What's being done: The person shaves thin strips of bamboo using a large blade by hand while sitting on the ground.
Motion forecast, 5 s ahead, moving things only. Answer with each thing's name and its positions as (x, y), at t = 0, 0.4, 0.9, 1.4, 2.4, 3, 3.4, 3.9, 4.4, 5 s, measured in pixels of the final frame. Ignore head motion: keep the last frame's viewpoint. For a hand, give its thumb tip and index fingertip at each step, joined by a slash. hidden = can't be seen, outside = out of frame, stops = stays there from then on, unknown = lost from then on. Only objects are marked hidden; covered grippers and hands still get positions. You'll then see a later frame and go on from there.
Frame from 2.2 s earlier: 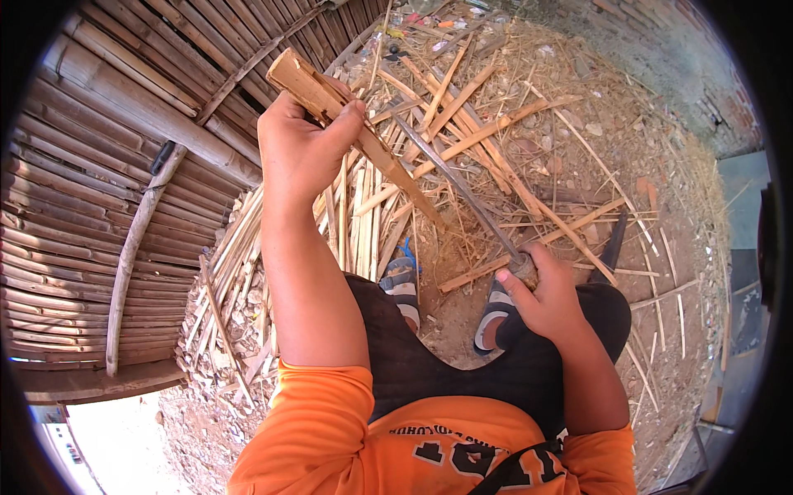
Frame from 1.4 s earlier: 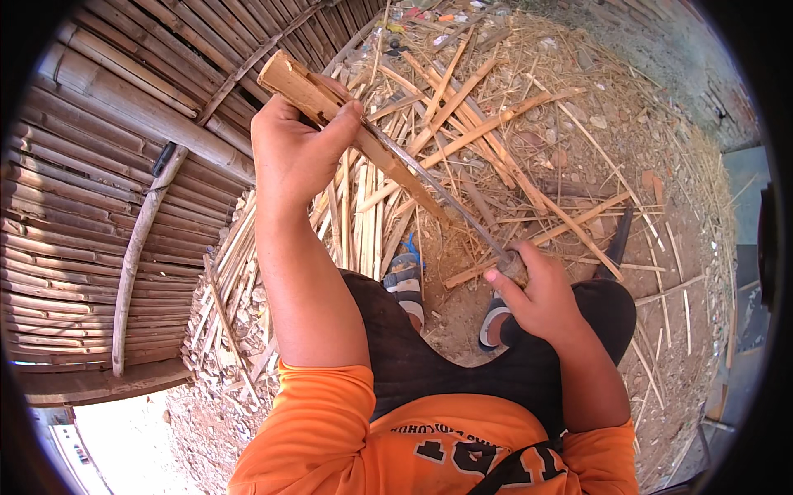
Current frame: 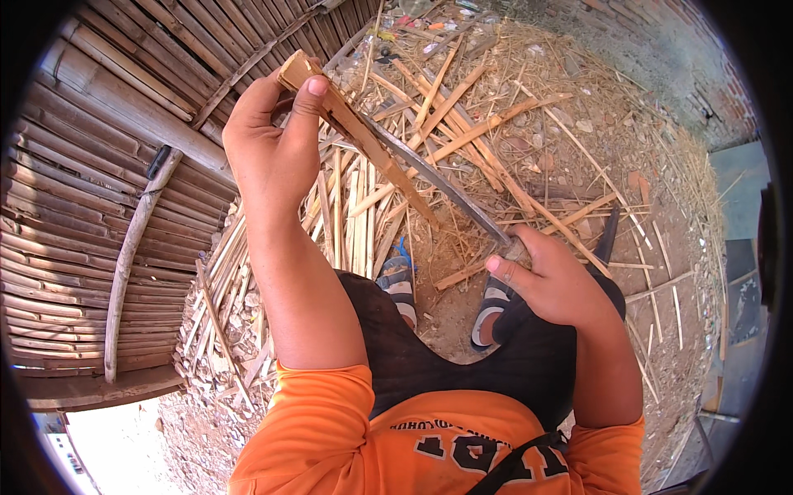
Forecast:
long split bamboo strip: (367, 142) (355, 146) (373, 146) (371, 150) (342, 145) (348, 139) (337, 145) (329, 165) (327, 174) (330, 172)
large machete with wooden handle: (444, 188) (429, 187) (433, 187) (428, 208) (401, 199) (389, 184) (405, 199) (399, 205) (410, 215) (415, 211)
left hand: (321, 79)/(308, 74) (304, 85)/(297, 84) (339, 85)/(331, 73) (323, 76)/(313, 67) (278, 77)/(271, 66) (288, 74)/(283, 62) (268, 79)/(263, 70) (208, 96)/(250, 114) (229, 107)/(233, 150) (239, 98)/(234, 141)
right hand: (490, 263)/(509, 252) (470, 258)/(488, 250) (452, 238)/(481, 238) (443, 244)/(466, 242) (421, 239)/(442, 236) (417, 238)/(433, 233) (421, 244)/(437, 242) (416, 250)/(430, 244) (425, 257)/(439, 256) (427, 260)/(440, 251)

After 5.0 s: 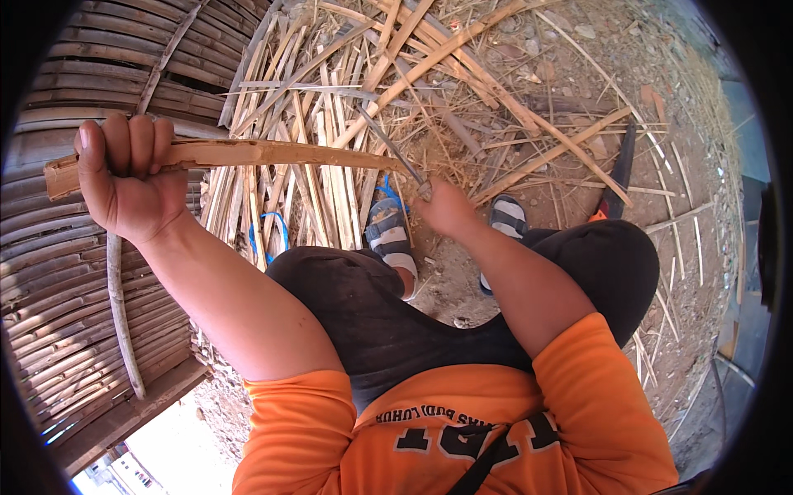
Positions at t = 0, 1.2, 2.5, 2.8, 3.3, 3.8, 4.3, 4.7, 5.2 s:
long split bamboo strip: (233, 152) (246, 146) (238, 136) (236, 138) (245, 140) (246, 135) (247, 126) stops
large machete with wooden handle: (392, 146) (342, 137) (351, 131) (358, 143) (370, 149) (394, 162) (336, 134) (389, 146) (417, 171)
left hand: (84, 133)/(106, 176) (76, 224)/(129, 158) (55, 212)/(124, 130) (58, 215)/(128, 117) (55, 214)/(122, 125) (56, 218)/(123, 129) (54, 207)/(122, 120) (54, 215)/(118, 126) (54, 216)/(117, 120)
right hand: (416, 203)/(431, 188) (380, 204)/(395, 186) (394, 197)/(406, 178) (401, 208)/(413, 191) (411, 211)/(421, 194) (405, 209)/(416, 192) (387, 207)/(399, 192) (401, 208)/(411, 197) (443, 215)/(446, 206)

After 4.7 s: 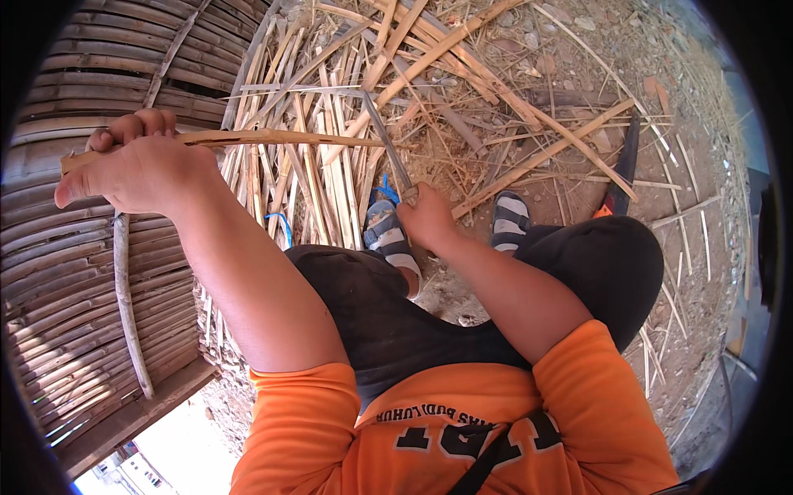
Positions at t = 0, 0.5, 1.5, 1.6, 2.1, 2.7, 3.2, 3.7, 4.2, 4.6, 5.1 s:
long split bamboo strip: (235, 137) (234, 134) (236, 140) (241, 143) (246, 145) (241, 147) (237, 154) (232, 147) (217, 145) (220, 155) (217, 154)
large machete with wooden handle: (388, 145) (418, 169) (380, 150) (424, 170) (426, 169) (430, 183) (429, 175) (404, 108) (309, 118) (309, 131) (310, 126)
left hand: (59, 225)/(117, 138) (59, 225)/(115, 133) (61, 225)/(112, 143) (60, 224)/(111, 146) (67, 216)/(113, 153) (60, 206)/(99, 152) (45, 228)/(94, 156) (48, 218)/(92, 150) (46, 211)/(95, 146) (55, 217)/(98, 165) (52, 218)/(99, 162)
right hand: (402, 207)/(412, 195) (445, 212)/(448, 203) (421, 205)/(431, 191) (447, 212)/(452, 203) (449, 212)/(454, 204) (436, 214)/(444, 199) (441, 217)/(450, 210) (415, 172)/(424, 161) (360, 203)/(367, 177) (369, 204)/(377, 176) (372, 201)/(380, 177)

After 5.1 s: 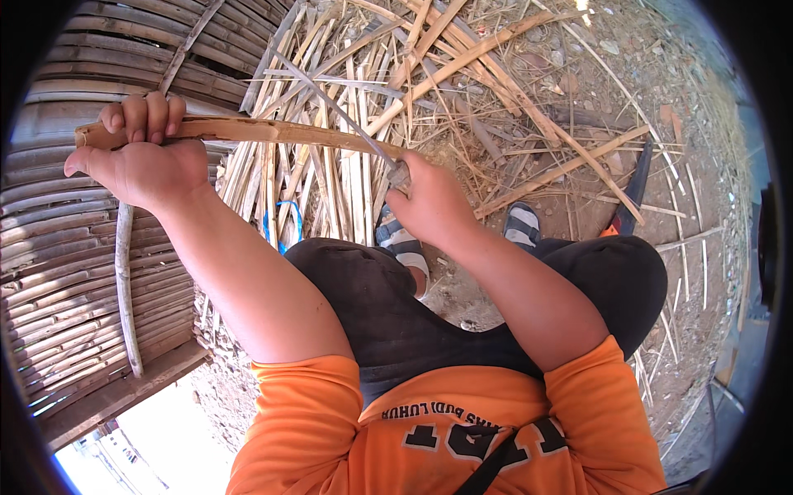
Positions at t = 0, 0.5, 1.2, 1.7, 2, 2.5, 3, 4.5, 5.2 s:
long split bamboo strip: (252, 130) (245, 123) (267, 103) (271, 98) (269, 107) (272, 104) (267, 114) (265, 113) (265, 126)
large machete with wooden handle: (343, 116) (377, 127) (391, 115) (422, 162) (360, 98) (429, 162) (345, 132) (342, 120) (292, 130)
left hand: (62, 175)/(123, 119) (47, 195)/(115, 126) (53, 162)/(151, 98) (52, 170)/(151, 93) (57, 166)/(141, 105) (50, 162)/(143, 96) (52, 175)/(131, 105) (62, 171)/(132, 101) (65, 188)/(122, 128)
right hand: (397, 198)/(407, 176) (417, 193)/(426, 175) (420, 180)/(430, 165) (437, 198)/(447, 187) (400, 182)/(412, 163) (443, 204)/(453, 194) (402, 195)/(411, 181) (387, 192)/(395, 171) (368, 197)/(375, 176)

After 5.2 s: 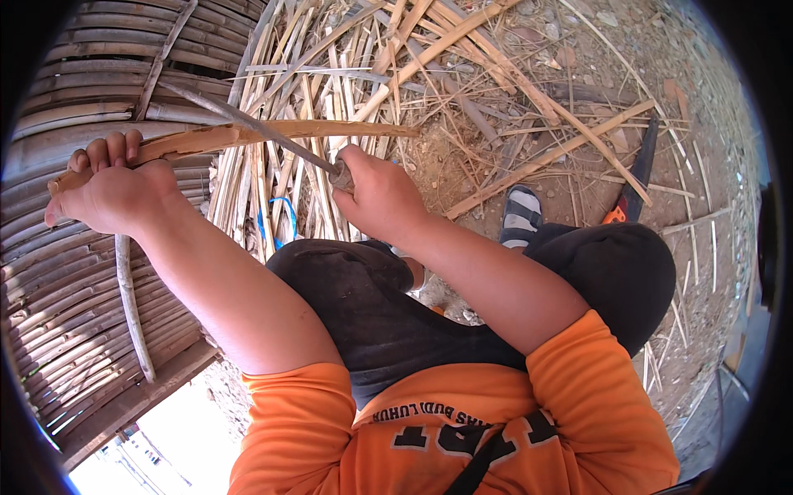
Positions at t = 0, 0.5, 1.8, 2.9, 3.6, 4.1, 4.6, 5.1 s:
large machete with wooden handle: (266, 131) (335, 127) (398, 144) (307, 131) (308, 120) (420, 158) (283, 128) (268, 121)
left hand: (48, 232)/(90, 165) (46, 228)/(90, 156) (44, 224)/(92, 159) (47, 220)/(89, 160) (48, 216)/(89, 163) (46, 218)/(87, 163) (46, 222)/(91, 156) (39, 218)/(87, 164)
right hand: (351, 192)/(357, 170) (380, 192)/(387, 175) (416, 204)/(422, 197) (374, 198)/(383, 178) (356, 193)/(363, 175) (427, 202)/(439, 190) (347, 197)/(356, 174) (349, 189)/(357, 167)

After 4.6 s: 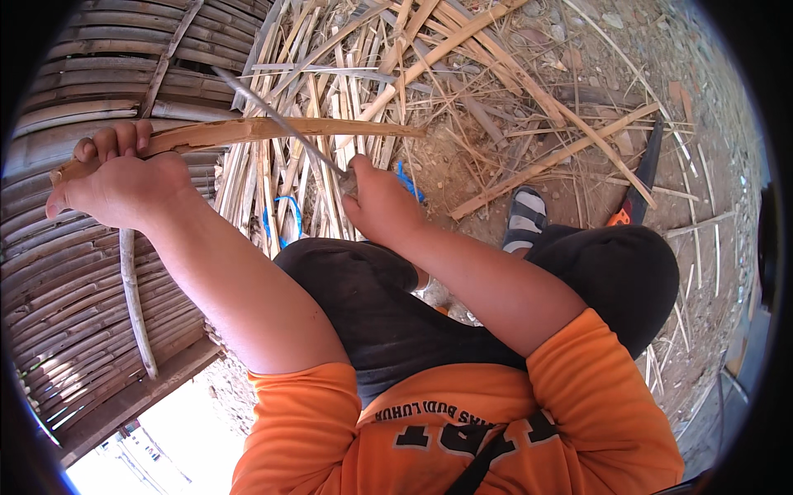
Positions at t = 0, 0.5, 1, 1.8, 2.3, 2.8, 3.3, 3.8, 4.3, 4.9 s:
long split bamboo strip: (233, 131) (232, 130) (238, 128) (219, 124) (192, 142) (216, 142) (219, 146) (219, 146) (216, 146) (193, 144)
large machete with wooden handle: (289, 127) (274, 121) (322, 102) (338, 119) (297, 131) (296, 134) (260, 142) (260, 137) (256, 123) (313, 63)
left hand: (51, 219)/(98, 154) (44, 216)/(94, 162) (38, 217)/(88, 173) (51, 207)/(98, 140) (62, 209)/(103, 146) (64, 222)/(104, 164) (62, 229)/(103, 166) (61, 228)/(104, 158) (66, 219)/(106, 154) (60, 197)/(95, 137)
right hand: (353, 197)/(362, 175) (354, 189)/(363, 168) (373, 177)/(382, 158) (380, 192)/(386, 169) (359, 197)/(362, 174) (362, 207)/(367, 180) (340, 205)/(346, 179) (348, 202)/(354, 176) (338, 199)/(351, 169) (369, 196)/(403, 160)

